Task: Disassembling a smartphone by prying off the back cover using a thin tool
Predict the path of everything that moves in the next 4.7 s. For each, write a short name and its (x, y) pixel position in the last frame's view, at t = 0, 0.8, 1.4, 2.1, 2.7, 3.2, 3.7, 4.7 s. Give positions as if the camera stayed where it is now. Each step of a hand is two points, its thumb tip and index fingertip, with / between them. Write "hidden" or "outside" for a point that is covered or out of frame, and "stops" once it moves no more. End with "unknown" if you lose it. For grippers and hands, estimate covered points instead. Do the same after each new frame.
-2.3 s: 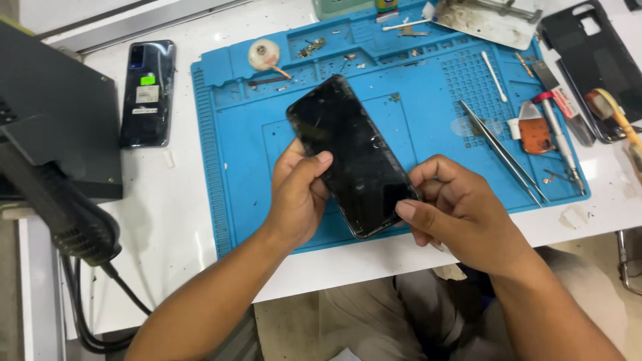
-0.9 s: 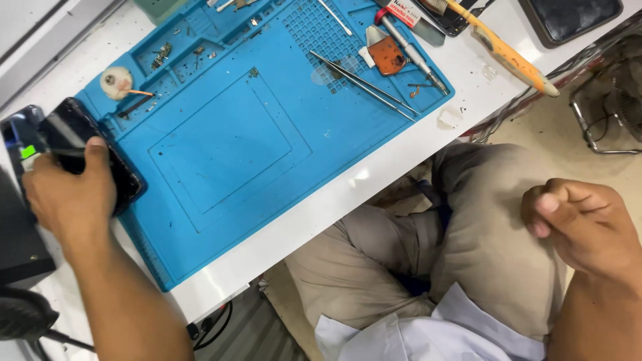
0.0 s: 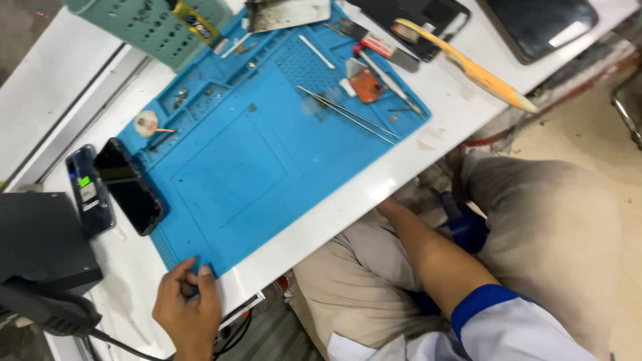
dark blue phone with green sticker: hidden hidden hidden (415, 213) (419, 213) (419, 235) (413, 250) (295, 134)
left hand: (200, 267)/(190, 258) (201, 262)/(210, 263) (192, 264)/(205, 261) (195, 267)/(208, 265) (353, 295)/(355, 286) (435, 275)/(424, 228) (415, 287)/(430, 258) (316, 185)/(250, 117)
right hand: (359, 184)/(359, 176) (299, 157)/(293, 155) (403, 195)/(391, 190) (440, 224)/(436, 216) (440, 226)/(445, 221) (427, 290)/(436, 287) (413, 320)/(423, 302) (329, 113)/(305, 81)

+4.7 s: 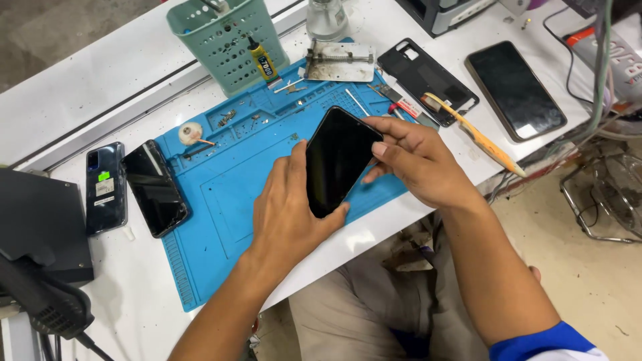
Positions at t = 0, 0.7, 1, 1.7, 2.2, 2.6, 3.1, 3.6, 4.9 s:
dark blue phone with green sticker: (339, 160) (312, 157) (288, 159) (259, 174) (252, 178) (263, 185) (251, 192) (251, 200) (249, 188)
thin translucent pry tool: (356, 139) (356, 139) (356, 139) (356, 139) (356, 139) (356, 139) (356, 139) hidden (301, 153)
left hand: (345, 206)/(304, 140) (322, 198)/(278, 141) (294, 200)/(280, 140) (259, 184)/(267, 144) (249, 168)/(260, 174) (273, 187)/(274, 181) (263, 191)/(255, 181) (274, 207)/(257, 198) (264, 189)/(247, 190)
right hand: (374, 147)/(355, 121) (343, 149)/(332, 120) (324, 159)/(313, 129) (323, 155)/(317, 132) (320, 164)/(313, 142) (306, 171)/(298, 161) (407, 106)/(405, 98) (362, 143)/(344, 137) (282, 160)/(284, 162)

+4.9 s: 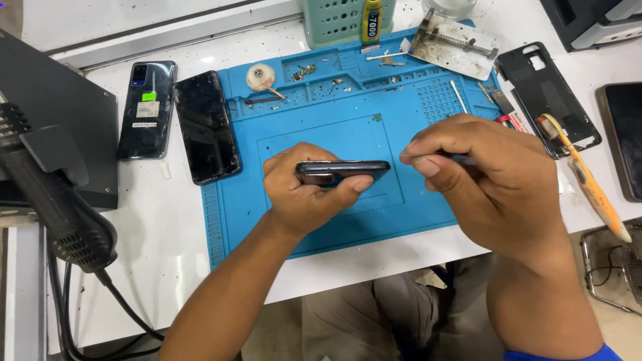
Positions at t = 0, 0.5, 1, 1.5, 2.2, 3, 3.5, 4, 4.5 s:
thin translucent pry tool: (451, 157) (430, 158) (397, 157) (394, 156) (413, 162) (438, 170) (436, 171) (438, 135) (431, 138)
right hand: (423, 158)/(413, 159) (405, 157)/(391, 153) (410, 157)/(397, 155) (409, 160)/(395, 153) (418, 149)/(416, 142) (407, 155)/(416, 155) (405, 151)/(419, 157) (415, 154)/(461, 107) (426, 153)/(429, 107)

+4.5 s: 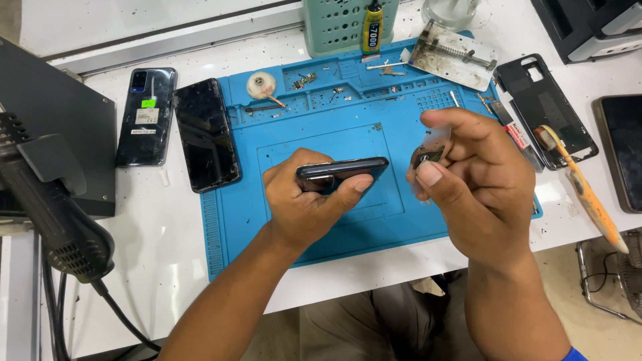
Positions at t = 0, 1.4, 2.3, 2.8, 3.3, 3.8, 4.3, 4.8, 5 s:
thin translucent pry tool: (431, 150) (441, 160) (454, 154) (444, 162) (465, 118) (440, 143) (428, 169) (419, 188) (423, 195)
right hand: (427, 166)/(430, 120) (428, 162)/(423, 168) (445, 160)/(452, 137) (464, 173)/(443, 130) (445, 145)/(453, 136) (427, 158)/(429, 160) (408, 170)/(408, 167) (404, 169)/(408, 171) (414, 170)/(408, 173)

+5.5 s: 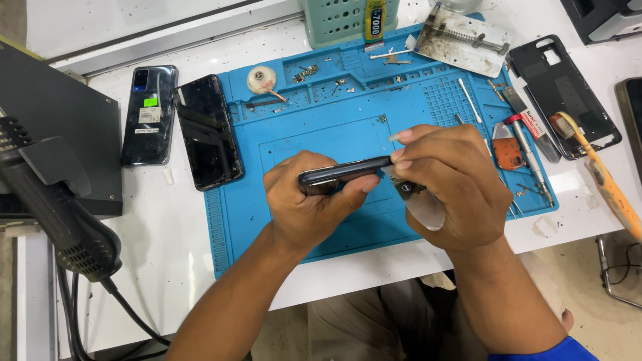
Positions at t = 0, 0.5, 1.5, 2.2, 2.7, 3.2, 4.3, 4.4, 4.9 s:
dark blue phone with green sticker: (343, 173) (343, 163) stops
thin translucent pry tool: (415, 196) (421, 164) (411, 152) (410, 151) (405, 164) (406, 170) (399, 178) stops
left hand: (369, 183)/(337, 179) (372, 169)/(327, 176) stops
right hand: (416, 177)/(405, 167) (401, 152)/(405, 151) (395, 148)/(397, 145) (396, 149)/(396, 145) (392, 155)/(393, 148) (401, 166)/(393, 152) (400, 178)/(393, 158) (400, 182)/(395, 157) (398, 175)/(391, 157)

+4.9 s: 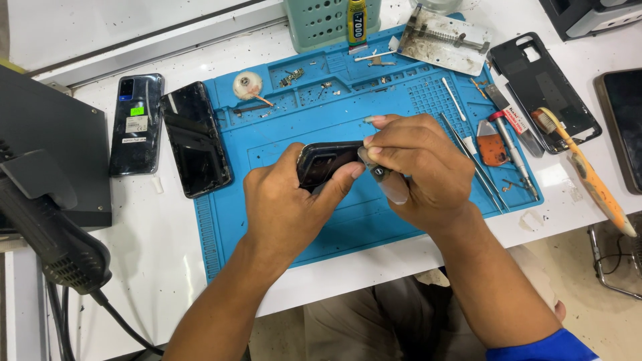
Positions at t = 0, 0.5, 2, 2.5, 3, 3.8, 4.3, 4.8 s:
dark blue phone with green sticker: (329, 162) (329, 166) (347, 180) (348, 174) (322, 183) (326, 164) (326, 177) (327, 177)
thin translucent pry tool: (384, 176) (387, 178) (383, 166) (400, 165) (378, 182) (371, 179) hidden hidden
left hand: (356, 168)/(317, 175) (358, 172)/(317, 178) (378, 192)/(328, 182) (368, 188)/(323, 185) (345, 196)/(313, 178) (349, 177)/(341, 152) (362, 191)/(334, 168) (363, 188)/(344, 181)
right hand: (381, 176)/(374, 158) (381, 176)/(374, 159) (390, 168)/(380, 163) (401, 166)/(397, 168) (391, 187)/(380, 184) (372, 184)/(366, 185) (368, 193)/(359, 188) (370, 194)/(378, 203)

